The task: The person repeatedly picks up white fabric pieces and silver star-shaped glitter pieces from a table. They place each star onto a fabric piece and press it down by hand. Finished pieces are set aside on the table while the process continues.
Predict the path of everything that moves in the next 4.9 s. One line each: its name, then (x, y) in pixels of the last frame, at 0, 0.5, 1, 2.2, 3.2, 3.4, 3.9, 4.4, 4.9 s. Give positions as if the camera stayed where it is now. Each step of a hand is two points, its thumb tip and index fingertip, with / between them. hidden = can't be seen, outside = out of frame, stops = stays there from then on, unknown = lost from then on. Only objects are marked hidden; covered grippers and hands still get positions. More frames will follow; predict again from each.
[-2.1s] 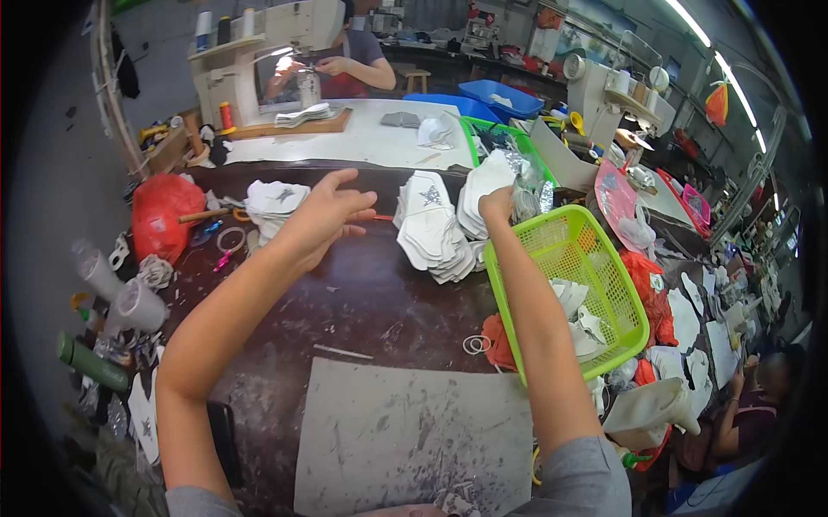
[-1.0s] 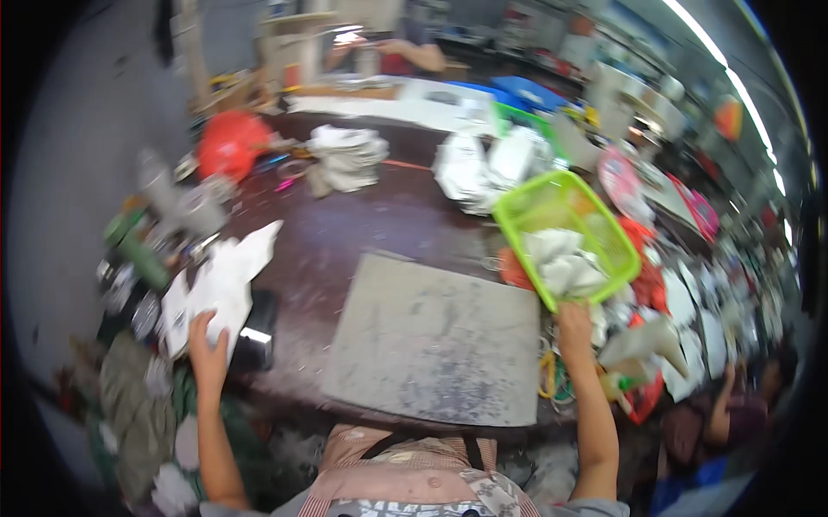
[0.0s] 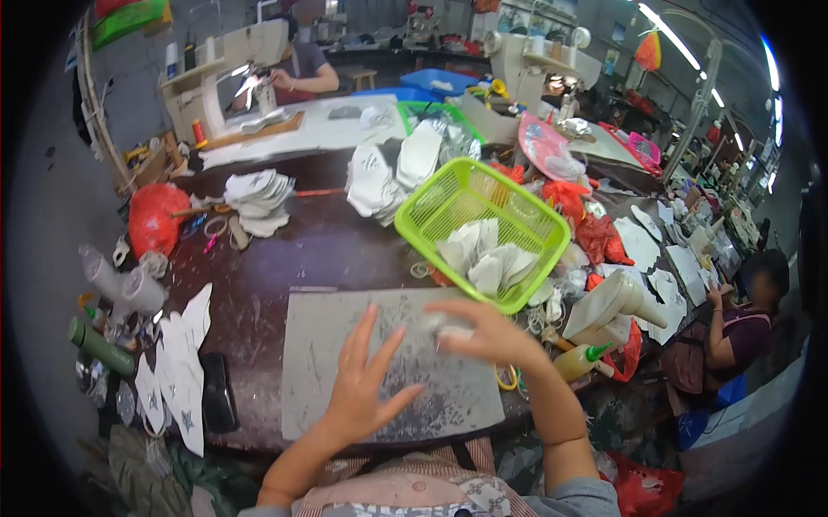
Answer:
white fabric piece with silver star: (185, 401) (185, 401) (185, 401) (185, 401) (185, 401) (185, 401) (194, 413) (242, 416) (255, 403)
white fabric piece with silver star: hidden hidden hidden hidden hidden hidden hidden (252, 400) (273, 394)
silver glitter piece: hidden hidden hidden (398, 341) (319, 406) (322, 394) (355, 383) (384, 404) (394, 399)
stack of silver glitter pieces: (446, 327) (378, 385) (316, 338) (381, 339) stops
white elastic band: hidden (396, 388) (424, 458) hidden hidden hidden hidden hidden hidden
left hand: (403, 376)/(406, 337) (390, 392)/(387, 372) (325, 339)/(325, 332) (361, 399)/(338, 366) (304, 414)/(306, 414) (266, 405)/(257, 383) (196, 394)/(182, 380) (246, 405)/(240, 373) (203, 320)/(195, 294)
right hand: (442, 341)/(432, 305) (409, 392)/(403, 375) (434, 445)/(433, 444) (402, 338)/(408, 330) (332, 401)/(326, 392) (330, 398)/(327, 392) (365, 382)/(361, 376) (398, 403)/(385, 387) (409, 395)/(397, 382)

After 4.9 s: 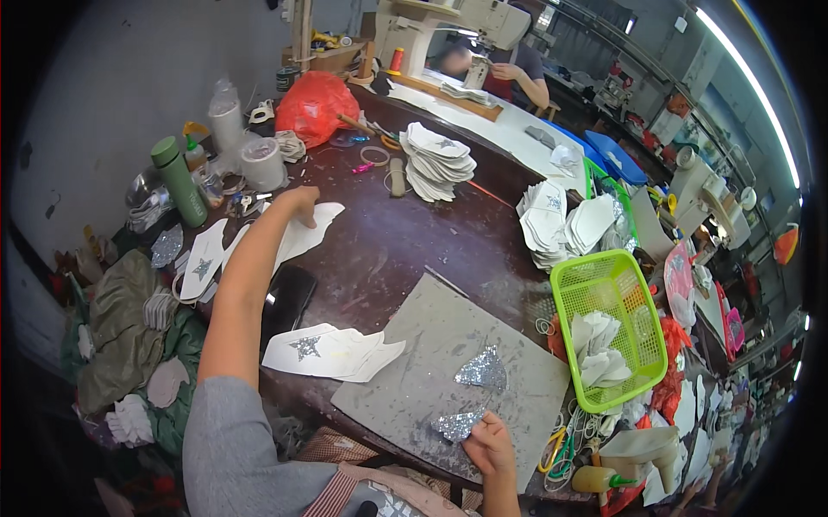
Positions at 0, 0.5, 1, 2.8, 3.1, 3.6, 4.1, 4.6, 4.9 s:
white fabric piece with silver star: (323, 350) (323, 350) (323, 350) (368, 430) (387, 388) (397, 424) (396, 424) (392, 429) (393, 432)
plain white fabric piece: (308, 226) (453, 318) (516, 435) stops
plain white fabric piece: hidden (486, 306) (474, 421) stops
silver glitter piece: (458, 424) (504, 457) outside (431, 494) (415, 483) (401, 492) (388, 482) (379, 485) (376, 484)
left hand: (309, 229)/(316, 200) (462, 307)/(462, 256) (418, 408)/(424, 368) (432, 483)/(435, 476) (433, 466)/(430, 455) (388, 493)/(388, 487) (384, 480)/(383, 474) (378, 484)/(374, 481) (378, 487)/(372, 485)
right hand: (475, 429)/(469, 411) (526, 461)/(529, 439) outside/(570, 512) (445, 488)/(437, 474) (442, 478)/(433, 469) (416, 493)/(413, 484) (410, 493)/(405, 490) (392, 493)/(390, 482) (388, 486)/(385, 475)

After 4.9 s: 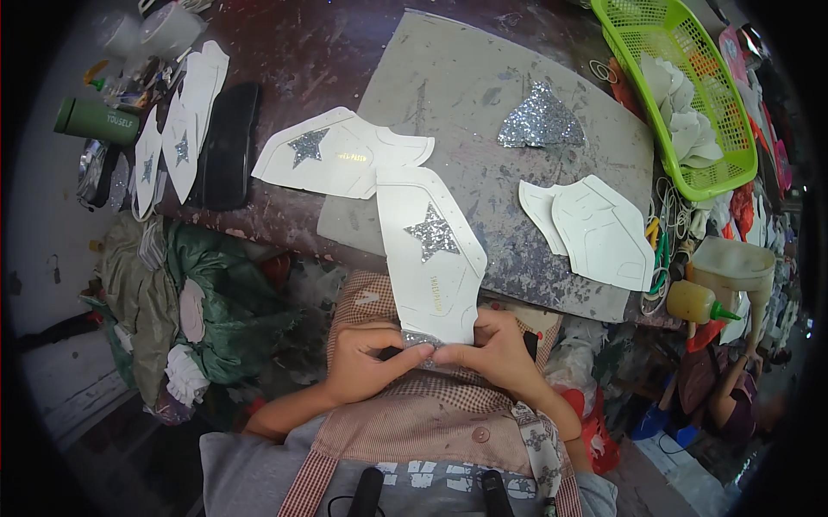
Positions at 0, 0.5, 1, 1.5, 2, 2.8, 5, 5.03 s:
white fabric piece with silver star: (431, 253) (433, 255) (448, 255) (571, 386) (523, 380) (468, 316) hidden hidden
white fabric piece with silver star: (331, 154) (331, 154) (331, 154) (381, 123) (366, 129) stops
plain white fabric piece: (603, 234) (603, 234) (603, 234) (603, 234) (603, 234) (603, 234) (547, 379) (576, 321)
silver glitter piece: (422, 346) (426, 352) (438, 350) (558, 452) (547, 401) (534, 353) (514, 423) (522, 422)
left hand: (425, 351)/(418, 349) (425, 344)/(424, 345) (437, 326)/(444, 328) (381, 146)/(360, 67) (475, 394)/(512, 298) (509, 363)/(534, 324) (499, 390)/(503, 374) (493, 378)/(499, 363)
right hand: (438, 348)/(432, 329) (436, 349)/(432, 332) (455, 359)/(454, 337) (567, 444)/(574, 402) (598, 269)/(610, 239) (520, 366)/(543, 329) (546, 384)/(557, 367) (572, 381)/(592, 359)

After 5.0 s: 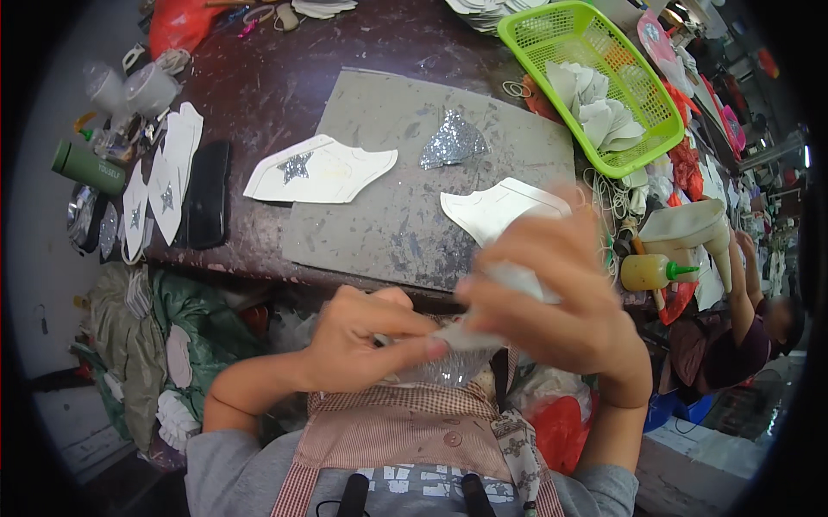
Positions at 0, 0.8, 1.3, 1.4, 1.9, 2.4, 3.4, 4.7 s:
plain white fabric piece: (505, 295) (375, 281) (378, 276) (376, 279) (377, 282) (611, 200) (645, 146) (645, 146)
silver glitter piece: (449, 364) (439, 349) (432, 351) (434, 355) (422, 372) (614, 287) (641, 200) (641, 200)
stack of silver glitter pieces: (453, 141) (453, 141) (453, 141) (453, 141) (453, 141) (453, 141) (472, 115) (415, 122)
left hand: (433, 349)/(439, 338) (396, 377)/(386, 326) (414, 368)/(407, 319) (413, 363)/(407, 325) (411, 368)/(408, 327) (466, 306)/(420, 179) (429, 256)/(435, 211) (441, 130)/(453, 53)
right hand: (492, 328)/(504, 306) (423, 374)/(428, 353) (419, 373)/(430, 366) (418, 375)/(431, 368) (432, 356)/(441, 358) (638, 267)/(639, 279) (518, 126)/(527, 126) (614, 212)/(621, 212)

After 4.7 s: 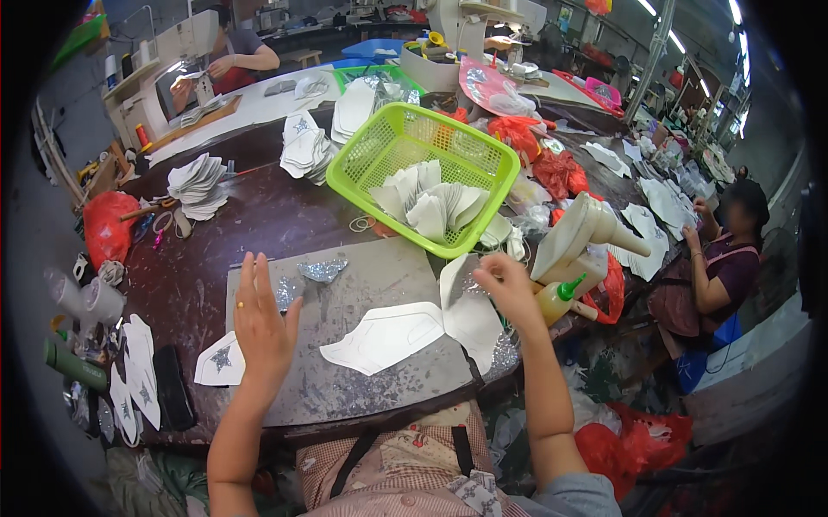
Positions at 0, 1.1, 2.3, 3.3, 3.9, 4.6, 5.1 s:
white fabric piece with silver star: (228, 359) (228, 359) (228, 359) (234, 369) (264, 410) (264, 413) (276, 368)
silver glitter piece: hidden (364, 371) (346, 396) (365, 433) (343, 446) (342, 451) (318, 432)
left hand: (292, 304)/(260, 257) (364, 382)/(363, 357) (350, 413)/(336, 369) (279, 376)/(279, 356) (333, 429)/(328, 423) (333, 432)/(330, 427) (277, 432)/(269, 427)
right hand: (478, 280)/(485, 276) (382, 378)/(388, 370) (369, 392)/(359, 389) (377, 421)/(368, 405) (351, 432)/(344, 411) (353, 432)/(342, 414) (340, 417)/(330, 415)

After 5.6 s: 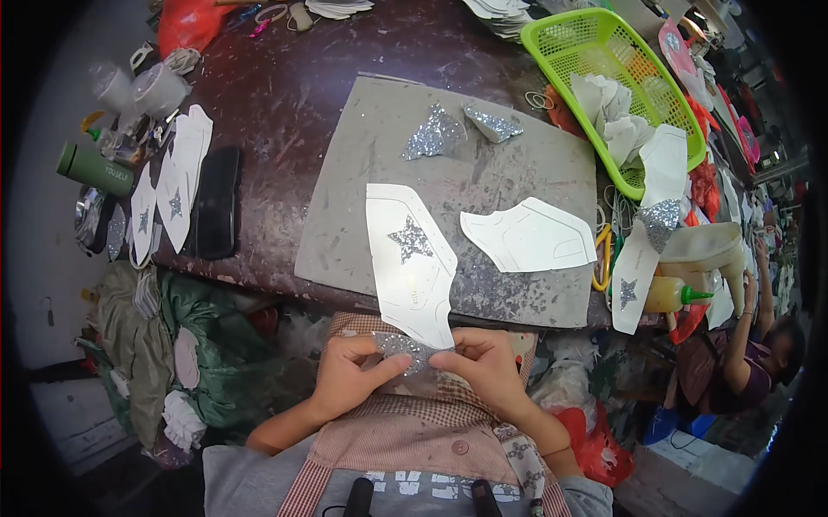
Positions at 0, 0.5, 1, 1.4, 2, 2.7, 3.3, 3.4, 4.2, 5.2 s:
white fabric piece with silver star: (411, 262) (425, 262) (428, 271) (428, 274) (395, 344) (390, 403) hidden hidden hidden hidden
plain white fabric piece: (532, 235) (532, 235) (532, 235) (532, 235) (532, 235) (552, 238) (516, 350) (515, 350) (487, 360) (443, 290)
silver glitter piece: (406, 355) (411, 348) (418, 354) (419, 359) (430, 370) (448, 388) (455, 398) (454, 398) (460, 389) (487, 360)
left hand: (404, 358)/(400, 356) (410, 347)/(410, 345) (412, 348)/(401, 365) (410, 340)/(419, 343) (398, 422)/(396, 373) (422, 390)/(430, 365) (445, 390)/(454, 344) (444, 390)/(452, 350) (459, 379)/(457, 360) (444, 380)/(439, 324)
right hand: (436, 359)/(429, 351) (434, 358)/(426, 347) (433, 353)/(426, 341) (435, 356)/(427, 342) (457, 418)/(450, 404) (494, 244)/(499, 217) (470, 372)/(473, 364) (470, 374)/(474, 366) (484, 365)/(490, 353) (467, 379)/(472, 360)

